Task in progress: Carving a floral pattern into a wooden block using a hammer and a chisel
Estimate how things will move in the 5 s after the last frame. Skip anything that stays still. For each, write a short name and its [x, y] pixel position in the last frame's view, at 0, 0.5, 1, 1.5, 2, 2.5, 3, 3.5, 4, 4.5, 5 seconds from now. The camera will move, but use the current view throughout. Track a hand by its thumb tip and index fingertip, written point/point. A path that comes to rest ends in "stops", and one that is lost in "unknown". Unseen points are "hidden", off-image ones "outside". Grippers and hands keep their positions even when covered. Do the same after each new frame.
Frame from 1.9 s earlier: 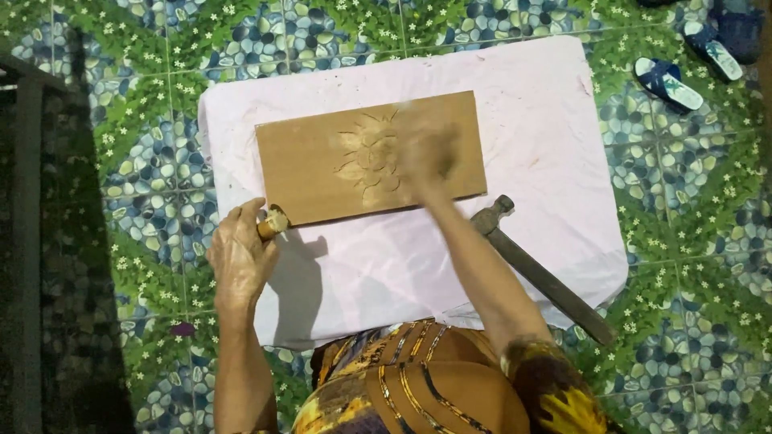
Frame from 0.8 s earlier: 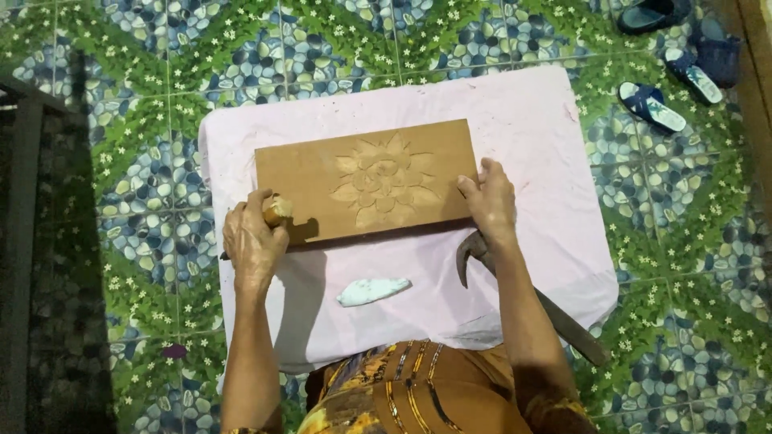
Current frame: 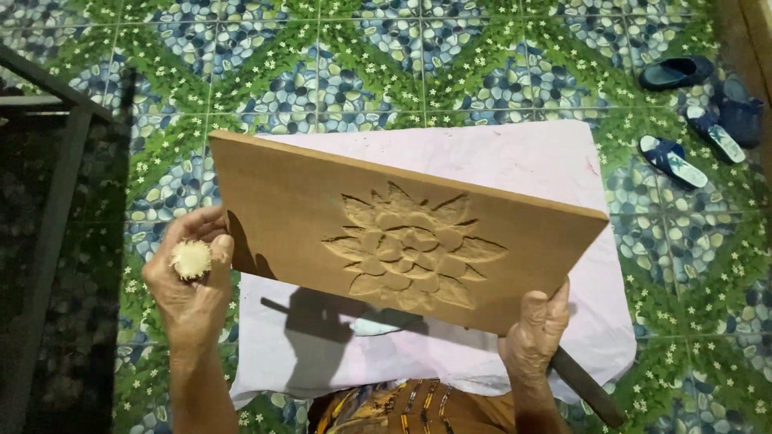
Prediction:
carved wooden board: [392, 239] [395, 234] [396, 236] [392, 235] [396, 240] [394, 233] [403, 219] stops
wooden-handled chisel: [195, 262] [195, 263] [206, 263] [231, 271] [236, 279] [264, 267] [295, 239] [295, 238] [373, 213] [378, 179] [427, 170]
claw hammer: [563, 365] [563, 365] [563, 365] [563, 365] [563, 365] [563, 365] [563, 365] [563, 365] [538, 331] [520, 331] [511, 332]
left hand: [232, 239]/[216, 210] [231, 241]/[219, 212] [239, 248]/[232, 220] [260, 256]/[253, 234] [263, 266]/[255, 242] [282, 260]/[279, 242] [309, 245]/[310, 237] [312, 240]/[314, 221] [408, 218]/[401, 193] [401, 182]/[404, 169] [446, 181]/[455, 168]
right hand: [534, 295]/[542, 259] [538, 285]/[539, 256] [534, 278]/[532, 254] [525, 270]/[529, 249] [546, 263]/[522, 240] [513, 240]/[512, 219] [492, 214]/[504, 224] [497, 238]/[512, 220] [502, 324]/[520, 304] [516, 302]/[496, 295] [501, 302]/[485, 284]

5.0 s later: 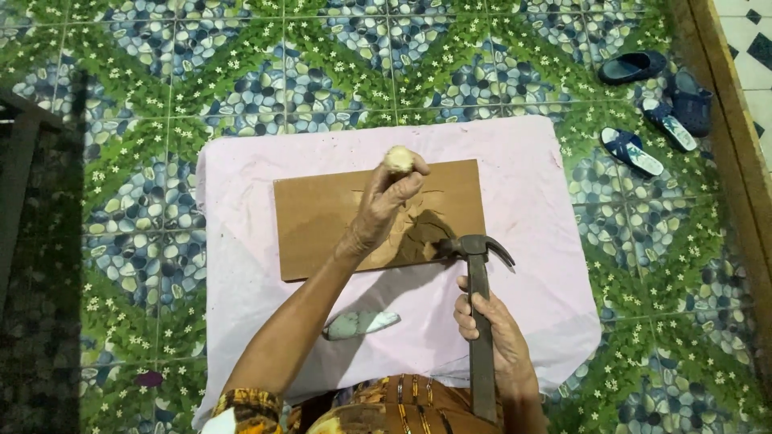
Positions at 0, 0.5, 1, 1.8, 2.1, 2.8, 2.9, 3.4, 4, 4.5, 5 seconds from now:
wooden-handled chisel: [397, 171] [414, 167] [415, 167] [455, 196] [457, 197] [461, 203] [461, 203] [460, 206] stops
claw hammer: [480, 319] [484, 320] [484, 319] [539, 288] [527, 279] [535, 286] [534, 288] [539, 287] [522, 284] [542, 284] [519, 281]
left hand: [416, 181]/[424, 168] [423, 175]/[437, 161] [426, 174]/[438, 162] [472, 211]/[471, 197] [479, 208]/[473, 195] [472, 213]/[479, 200] [474, 212]/[481, 202] [475, 215]/[480, 205] [475, 211]/[475, 202] stops
right hand: [476, 297]/[460, 281] [477, 297]/[461, 284] [476, 296]/[460, 283] [529, 287]/[528, 268] [522, 272]/[524, 254] [530, 278]/[531, 263] [529, 280]/[529, 263] [531, 283]/[533, 264] [514, 278]/[515, 264] [526, 278]/[530, 266] [518, 270]/[517, 261]

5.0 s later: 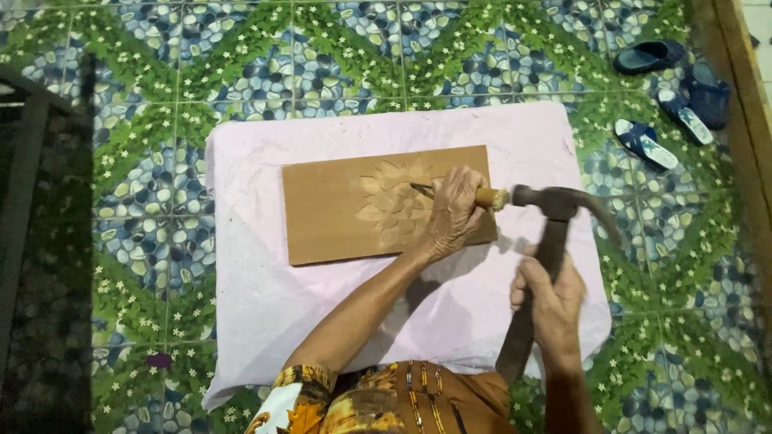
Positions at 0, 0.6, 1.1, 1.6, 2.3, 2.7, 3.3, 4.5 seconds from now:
wooden-handled chisel: [464, 194] [468, 200] [472, 202] [469, 206] [477, 228] [472, 236] [470, 240] [477, 233]
claw hammer: [543, 270] [576, 277] [579, 282] [538, 283] [571, 291] [557, 303] [557, 309] [566, 320]
left hand: [481, 202]/[483, 195] [486, 207]/[488, 198] [486, 213]/[493, 202] [488, 216]/[489, 209] [502, 236]/[498, 232] [489, 247]/[493, 241] [499, 254]/[491, 245] [512, 236]/[497, 242]
right hand: [528, 262]/[526, 254] [555, 275]/[555, 263] [553, 279]/[556, 268] [521, 280]/[526, 264] [551, 287]/[552, 273] [540, 296]/[541, 285] [545, 300]/[546, 290] [550, 317]/[553, 299]

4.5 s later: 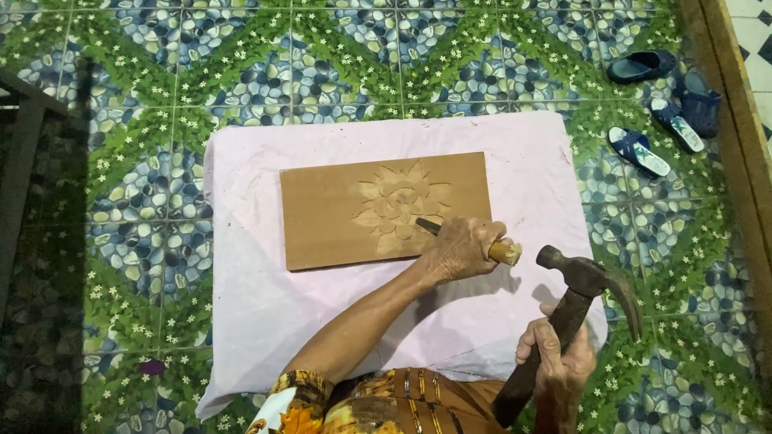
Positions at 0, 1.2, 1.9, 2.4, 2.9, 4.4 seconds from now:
wooden-handled chisel: [470, 240] [467, 231] [465, 229] [460, 224] [461, 220] [452, 237]
claw hammer: [558, 328] [544, 318] [557, 314] [540, 315] [550, 308] [529, 323]
left hand: [505, 243]/[490, 248] [490, 242]/[488, 238] [487, 241]/[487, 234] [487, 235]/[485, 231] [497, 226]/[487, 222] [487, 248]/[474, 249]
right hand: [542, 325]/[545, 306] [537, 306]/[534, 295] [549, 298]/[545, 288] [535, 297]/[532, 289] [540, 293]/[538, 283] [518, 314]/[516, 303]

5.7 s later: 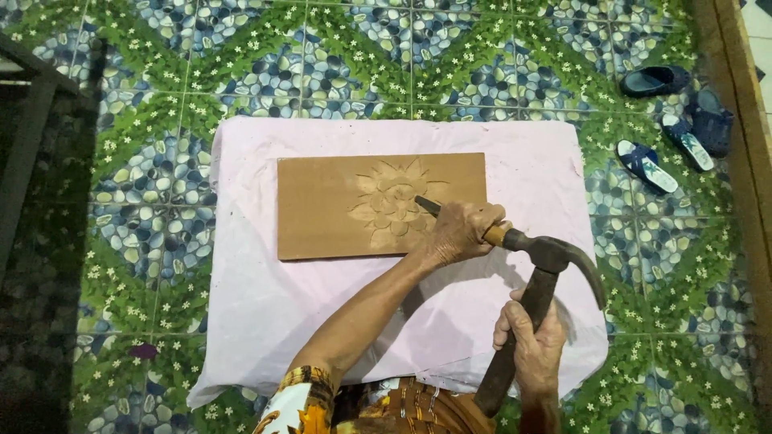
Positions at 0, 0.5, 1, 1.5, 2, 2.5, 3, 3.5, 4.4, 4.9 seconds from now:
wooden-handled chisel: [466, 221] [462, 220] [463, 217] [462, 219] [446, 221] [447, 218] [442, 219] [441, 233] stops
claw hammer: [528, 313] [525, 314] [524, 316] [541, 314] [527, 312] [526, 314] [512, 318] [515, 326] [512, 329] [532, 321]
left hand: [503, 224]/[493, 226] [494, 237]/[494, 230] [504, 226]/[492, 224] [500, 230]/[488, 225] [490, 222]/[472, 229] [493, 219]/[473, 223] [480, 222]/[470, 223] [486, 228]/[470, 239] [475, 241]/[465, 242] [472, 246]/[467, 240]
right hand: [513, 307]/[515, 294] [510, 306]/[511, 292] [515, 304]/[516, 294] [529, 303]/[529, 291] [510, 307]/[512, 295] [506, 308]/[508, 297] [496, 310]/[498, 299] [500, 321]/[501, 307] [498, 322]/[496, 311] [512, 315]/[510, 307]

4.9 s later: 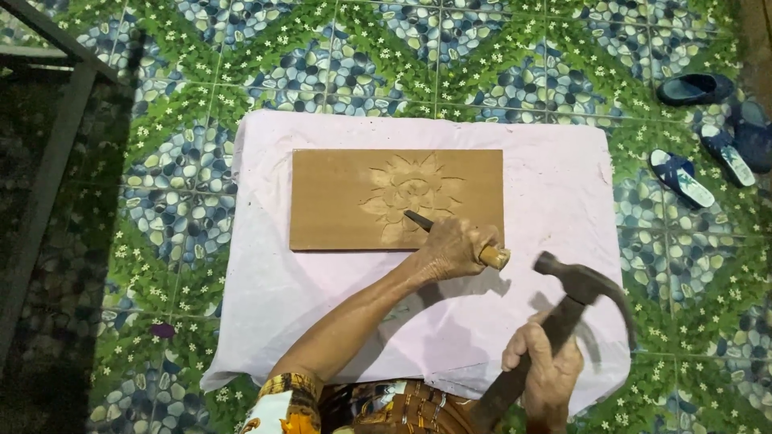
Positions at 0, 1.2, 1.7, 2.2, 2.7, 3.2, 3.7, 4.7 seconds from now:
wooden-handled chisel: [458, 237] [456, 230] [456, 227] [452, 226] [454, 228] [452, 226] [462, 234] [451, 219]
claw hammer: [551, 336] [549, 330] [544, 329] [528, 332] [550, 321] [534, 322] [547, 328] [517, 318]
left hand: [493, 254]/[487, 248] [487, 243]/[484, 237] [485, 242]/[487, 232] [494, 233]/[479, 226] [495, 231]/[478, 231] [498, 230]/[474, 228] [520, 247]/[484, 239] [498, 211]/[468, 223]
right hand: [530, 328]/[528, 320] [540, 317]/[536, 308] [541, 308]/[536, 303] [521, 315]/[516, 308] [541, 303]/[536, 298] [531, 303]/[527, 306] [538, 315]/[532, 308] [508, 306]/[503, 298]

